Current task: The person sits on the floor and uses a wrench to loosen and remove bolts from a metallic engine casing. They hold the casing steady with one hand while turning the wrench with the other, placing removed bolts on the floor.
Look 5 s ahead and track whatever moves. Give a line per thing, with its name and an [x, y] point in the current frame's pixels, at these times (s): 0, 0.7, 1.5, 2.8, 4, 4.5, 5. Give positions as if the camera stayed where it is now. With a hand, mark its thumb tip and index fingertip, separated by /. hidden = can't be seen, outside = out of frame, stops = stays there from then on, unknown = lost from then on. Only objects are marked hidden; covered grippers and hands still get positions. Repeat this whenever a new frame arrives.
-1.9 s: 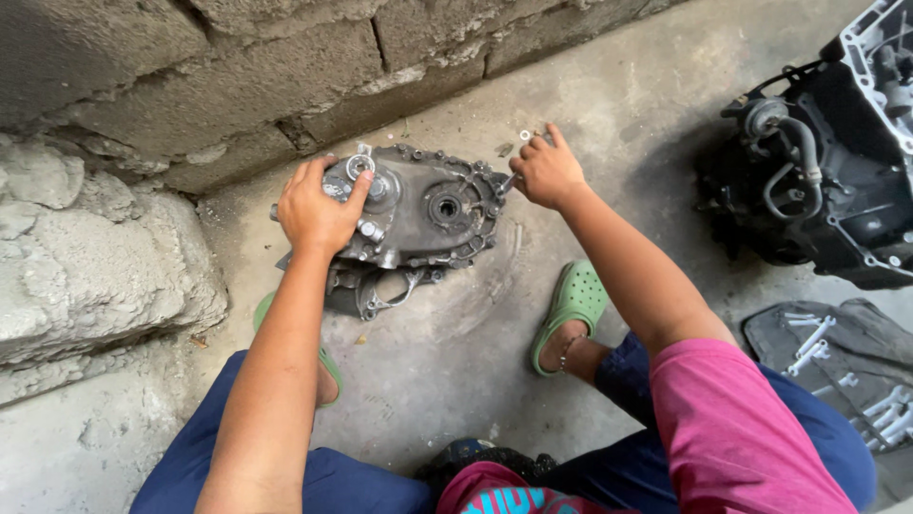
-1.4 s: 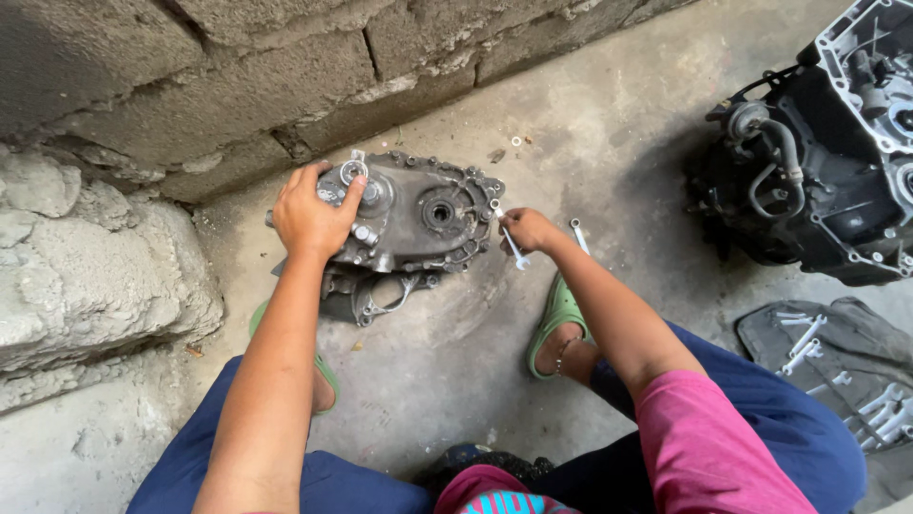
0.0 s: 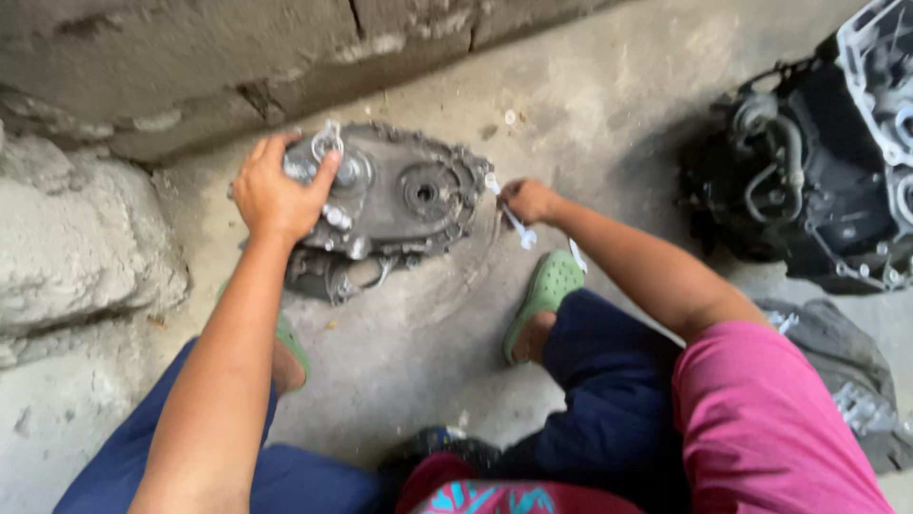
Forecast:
silver combination wrench: [511, 214] [492, 160] [503, 215] [525, 162] [494, 153] [510, 186] [488, 225]
right hand: [496, 194]/[494, 207] [493, 173]/[491, 161] [500, 198]/[494, 211] [524, 169]/[526, 166] [491, 164]/[495, 154] [503, 182]/[511, 186] [487, 207]/[479, 216]

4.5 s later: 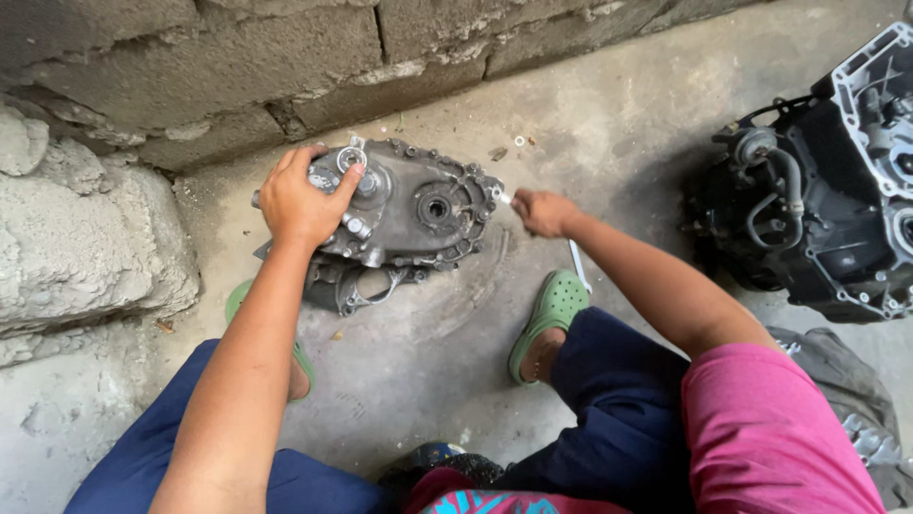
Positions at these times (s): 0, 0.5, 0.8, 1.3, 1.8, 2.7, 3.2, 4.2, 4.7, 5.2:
silver combination wrench: [519, 208] [496, 245] [498, 240] [500, 181] [524, 227] [505, 239] [505, 180] [496, 239] [497, 178] [514, 232]
right hand: [512, 204]/[519, 209] [495, 228]/[487, 236] [500, 224]/[495, 236] [499, 187]/[501, 176] [518, 221]/[518, 228] [505, 233]/[498, 240] [509, 181]/[506, 180] [496, 227]/[491, 238] [493, 182]/[497, 173] [508, 223]/[511, 231]

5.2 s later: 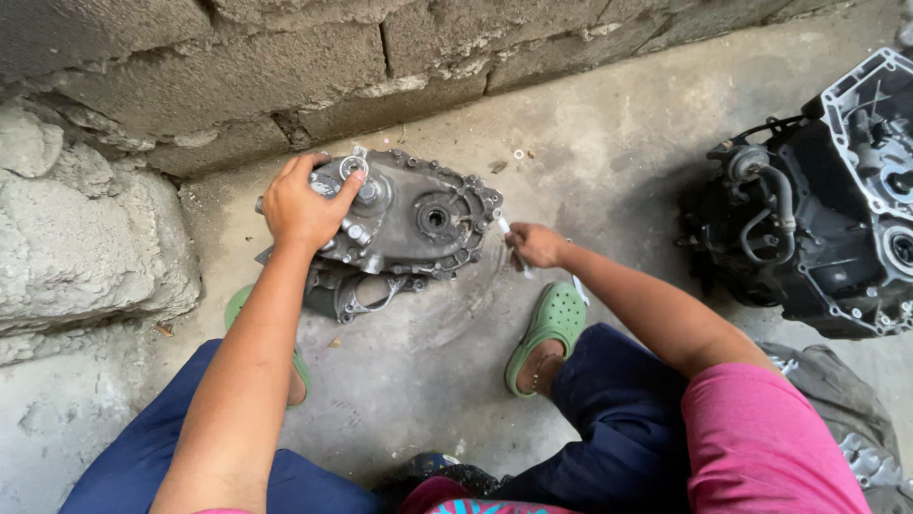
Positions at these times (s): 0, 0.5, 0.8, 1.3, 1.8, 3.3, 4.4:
silver combination wrench: [514, 244] [506, 249] [505, 192] [514, 237] [491, 251] [504, 255] [501, 188]
right hand: [507, 235]/[511, 244] [499, 237]/[494, 246] [507, 199]/[508, 185] [514, 239]/[509, 243] [491, 245]/[485, 254] [502, 251]/[498, 257] [507, 192]/[510, 186]

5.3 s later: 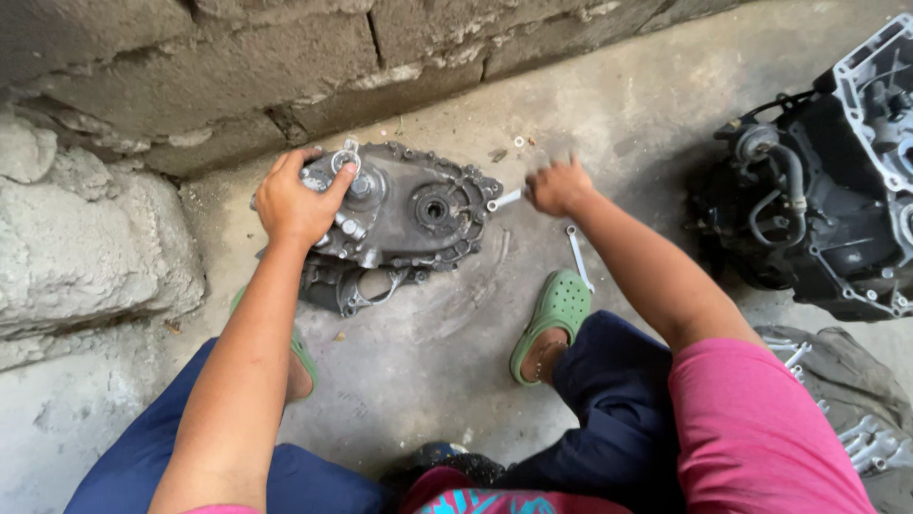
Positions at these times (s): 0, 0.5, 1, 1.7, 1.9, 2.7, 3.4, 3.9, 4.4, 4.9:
silver combination wrench: [519, 194] [510, 158] [498, 243] [492, 243] [497, 238] [511, 183] [509, 238] [521, 179] [504, 237] [493, 239]
right hand: [522, 195]/[531, 186] [515, 166]/[506, 175] [500, 228]/[490, 242] [494, 227]/[487, 233] [495, 225]/[491, 231] [514, 189]/[519, 185] [507, 231]/[498, 237] [517, 188]/[525, 185] [500, 226]/[496, 230] [493, 228]/[488, 234]

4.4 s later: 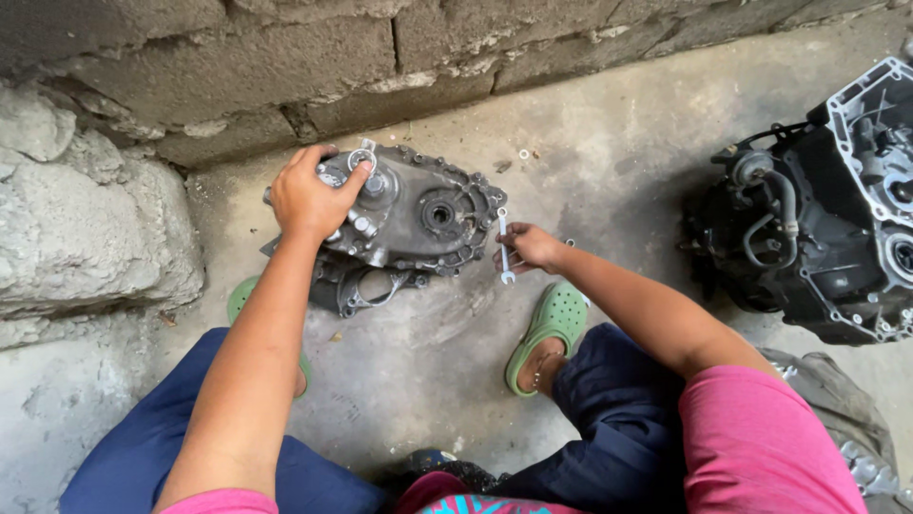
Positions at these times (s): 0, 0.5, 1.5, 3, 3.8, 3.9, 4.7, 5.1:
silver combination wrench: [505, 247] [495, 248] [513, 247] [514, 253] [495, 249] [513, 248] [519, 203] [499, 257]
right hand: [502, 236]/[498, 240] [495, 238]/[490, 244] [511, 242]/[508, 247] [513, 244]/[514, 252] [495, 239]/[491, 248] [507, 241]/[504, 247] [522, 206]/[518, 207] [502, 257]/[497, 258]

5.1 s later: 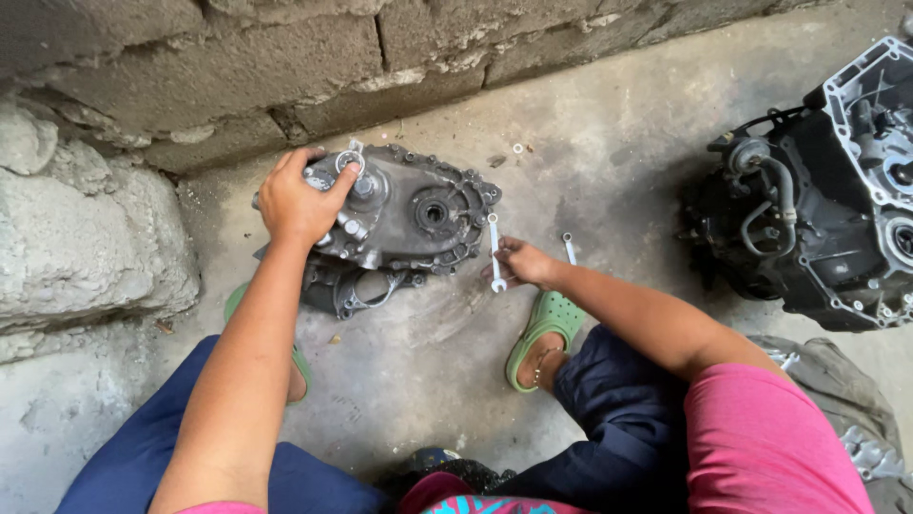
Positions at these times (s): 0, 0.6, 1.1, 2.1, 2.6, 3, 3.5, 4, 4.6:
silver combination wrench: [495, 253] [484, 248] [514, 235] [502, 243] [510, 193] [512, 187] [493, 242] [518, 228] [510, 196]
right hand: [498, 253]/[493, 254] [487, 247]/[482, 250] [513, 236]/[511, 239] [500, 240]/[496, 248] [511, 196]/[519, 185] [511, 195]/[512, 199] [495, 237]/[487, 248] [514, 230]/[516, 236] [507, 204]/[507, 205]

